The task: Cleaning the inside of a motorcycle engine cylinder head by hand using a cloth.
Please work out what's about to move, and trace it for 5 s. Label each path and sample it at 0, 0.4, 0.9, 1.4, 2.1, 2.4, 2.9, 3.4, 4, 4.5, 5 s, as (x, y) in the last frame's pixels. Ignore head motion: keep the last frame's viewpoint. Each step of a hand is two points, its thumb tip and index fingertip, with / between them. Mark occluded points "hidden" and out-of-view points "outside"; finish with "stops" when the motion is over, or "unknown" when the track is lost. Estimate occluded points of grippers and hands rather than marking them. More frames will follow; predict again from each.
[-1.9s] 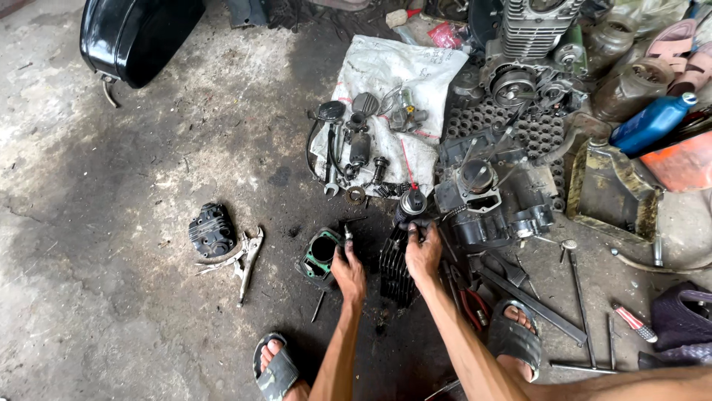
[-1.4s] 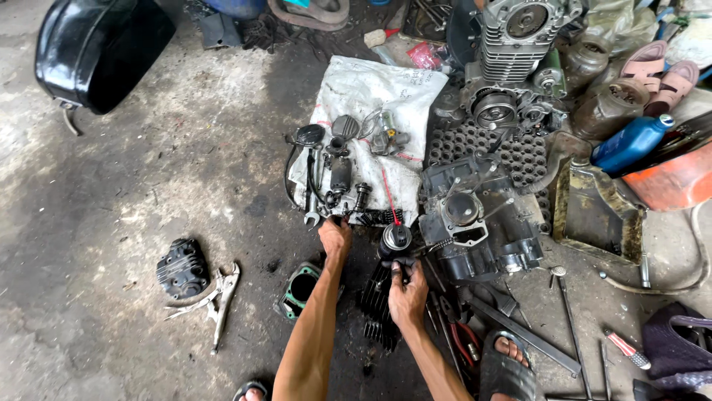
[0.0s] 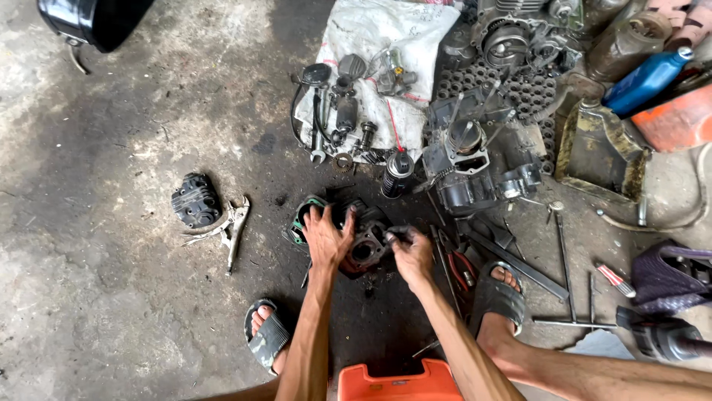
finned metal cylinder head: (365, 243) (360, 240) (352, 237) stops
small dark cleaning cloth: (399, 234) (387, 247) (361, 256) (355, 263) (359, 263) (361, 260) (362, 253) (365, 248) (362, 251) (362, 251) (363, 257)
left hand: (354, 214)/(336, 214) (330, 209)/(314, 221) (314, 210)/(300, 219) (314, 211)/(309, 221) (314, 215)/(308, 223) stops
right hand: (389, 236)/(393, 231) (377, 244)/(378, 239) (354, 262)/(354, 257) (345, 266)/(345, 261) (356, 266)/(351, 259) (355, 268)/(353, 258) (361, 256)/(358, 252) (362, 249)/(360, 246) (362, 258)/(359, 254) (362, 260)/(361, 256) (356, 259)/(358, 254)

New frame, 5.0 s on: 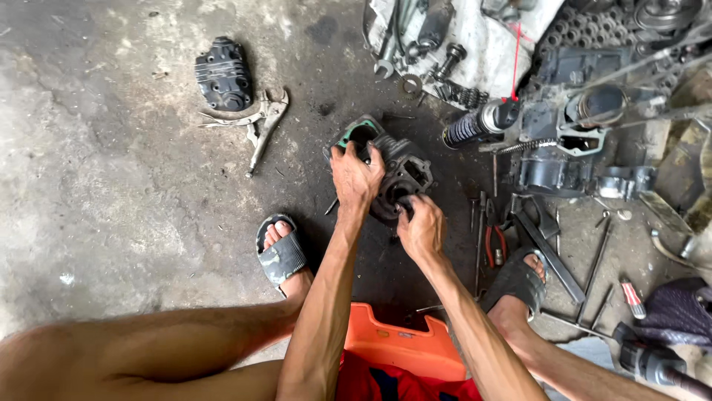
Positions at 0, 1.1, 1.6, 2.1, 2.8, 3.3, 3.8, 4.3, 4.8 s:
small dark cleaning cloth: (406, 205) (421, 194) (411, 198) stops

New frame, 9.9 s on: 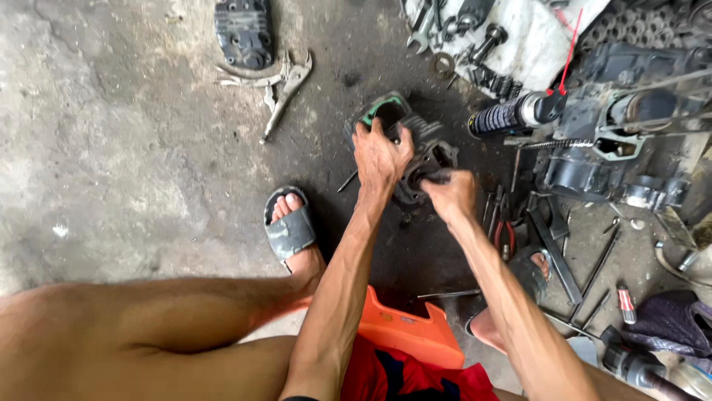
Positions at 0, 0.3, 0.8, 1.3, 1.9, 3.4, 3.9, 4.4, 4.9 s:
small dark cleaning cloth: (437, 176) (433, 180) (424, 176) (422, 187) (418, 188) (417, 186) (418, 184) (416, 187) (416, 181)
right hand: (420, 183)/(424, 177) (423, 182)/(425, 175) (417, 182)/(413, 175) (422, 187)/(418, 183) (410, 188)/(413, 185) (411, 186)/(414, 183) (410, 186)/(412, 183) (407, 187)/(409, 182) (411, 186)/(415, 181)

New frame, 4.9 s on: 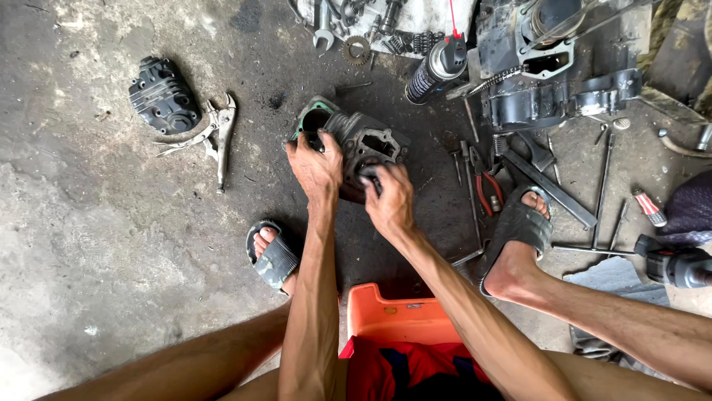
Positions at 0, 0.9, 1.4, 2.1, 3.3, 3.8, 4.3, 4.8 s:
small dark cleaning cloth: (370, 178) (375, 177) (373, 179) (368, 182) (371, 184) (405, 194) (392, 189) (418, 180)
right hand: (368, 184)/(369, 179) (367, 185)/(370, 180) (367, 188)/(369, 182) (366, 184)/(369, 179) (360, 187)/(362, 182) (392, 197)/(392, 192) (390, 186)/(387, 182) (412, 178)/(412, 173)

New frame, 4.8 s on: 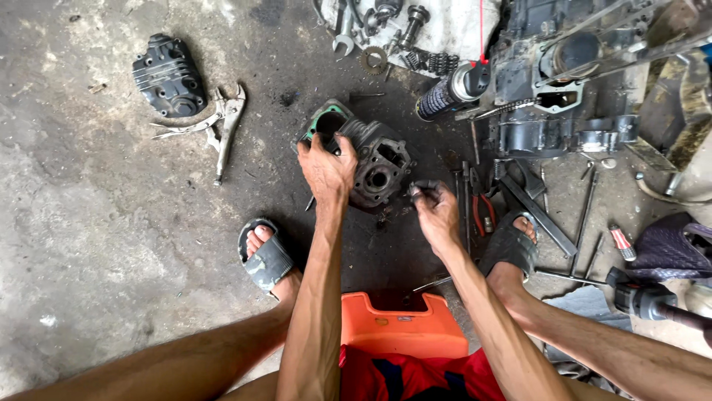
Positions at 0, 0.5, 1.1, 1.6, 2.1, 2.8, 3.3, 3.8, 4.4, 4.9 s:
small dark cleaning cloth: (423, 193) (433, 199) (508, 195) (513, 203) (382, 192) (384, 189) (384, 191) (380, 185) (397, 185) (390, 181)
left hand: (338, 135)/(327, 139) (333, 139)/(317, 137) (336, 140)/(328, 147) (332, 133)/(324, 141) (336, 132)/(326, 141) (334, 134)/(320, 135) (345, 137)/(321, 141) (344, 141)/(317, 145) (342, 140)/(316, 142) (340, 135)/(311, 138)
right hand: (417, 190)/(417, 185) (424, 198)/(426, 193) (502, 199)/(504, 192) (498, 204)/(504, 198) (377, 198)/(379, 191) (373, 206)/(375, 197) (380, 200)/(381, 197) (381, 191)/(384, 188) (385, 205)/(386, 198) (368, 231)/(385, 189)

